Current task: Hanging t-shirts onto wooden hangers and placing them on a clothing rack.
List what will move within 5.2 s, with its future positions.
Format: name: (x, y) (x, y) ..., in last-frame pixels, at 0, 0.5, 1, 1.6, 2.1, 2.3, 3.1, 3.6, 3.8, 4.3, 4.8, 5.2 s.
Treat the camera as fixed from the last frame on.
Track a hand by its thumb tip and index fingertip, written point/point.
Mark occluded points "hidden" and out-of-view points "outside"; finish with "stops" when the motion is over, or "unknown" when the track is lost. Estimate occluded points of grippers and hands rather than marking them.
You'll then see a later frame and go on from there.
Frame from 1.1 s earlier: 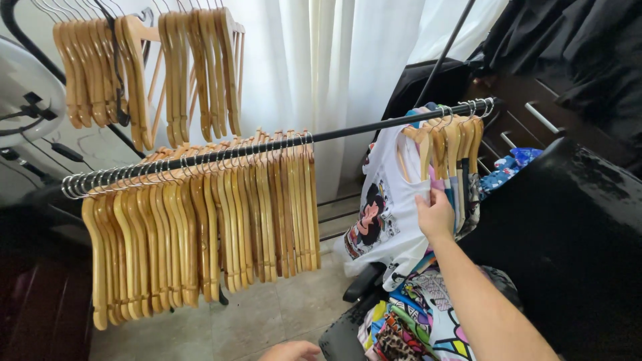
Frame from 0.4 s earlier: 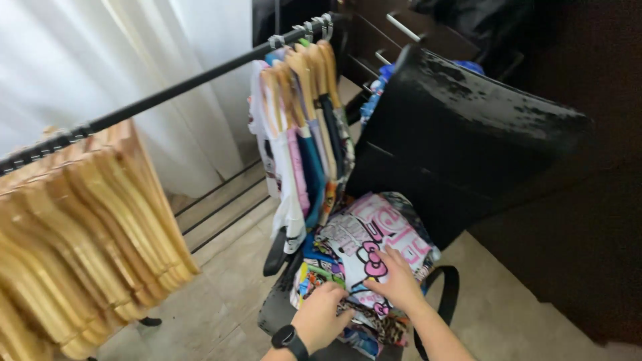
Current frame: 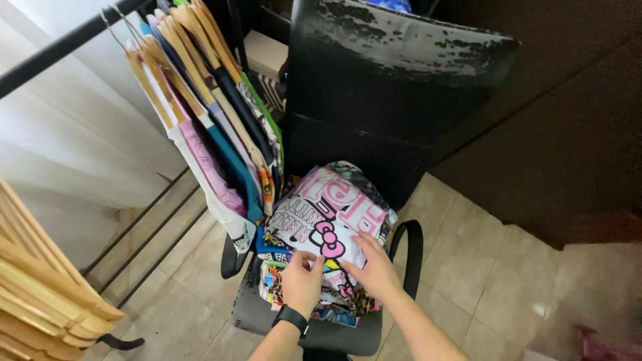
Hello Kitty print t-shirt: (329, 223) (329, 220) (266, 286) outside outside outside outside outside outside outside outside outside
wooden hanger: (15, 284) (15, 284) (15, 284) (15, 284) (15, 284) (15, 284) (15, 284) (15, 284) (52, 263) (56, 246) (170, 295) outside
left hand: (323, 261)/(312, 262) (318, 243)/(318, 235) outside outside outside outside outside outside outside outside outside outside
right hand: (344, 266)/(354, 237) (339, 256)/(350, 229) outside outside outside outside outside outside (48, 252)/(51, 229) (43, 233)/(40, 218) (190, 279)/(192, 265) outside

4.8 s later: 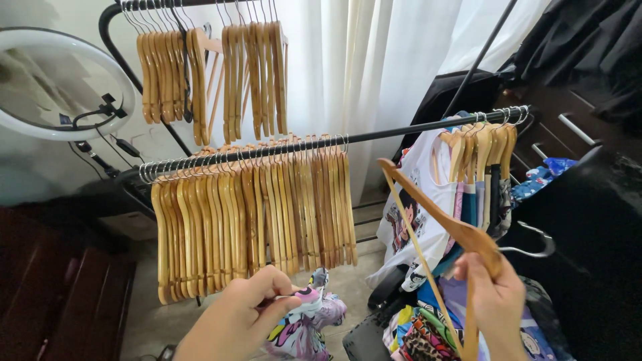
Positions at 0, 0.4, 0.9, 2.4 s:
Hello Kitty print t-shirt: (306, 321) (321, 327) (330, 311) (374, 297)
wooden hanger: (466, 256) (535, 215) (418, 241) (445, 252)
left hand: (297, 302)/(283, 298) (315, 298)/(300, 296) (323, 259)/(313, 264) (319, 280)/(309, 241)
right hand: (473, 256)/(467, 251) (544, 252)/(526, 233) (441, 262)/(425, 250) (454, 261)/(447, 242)

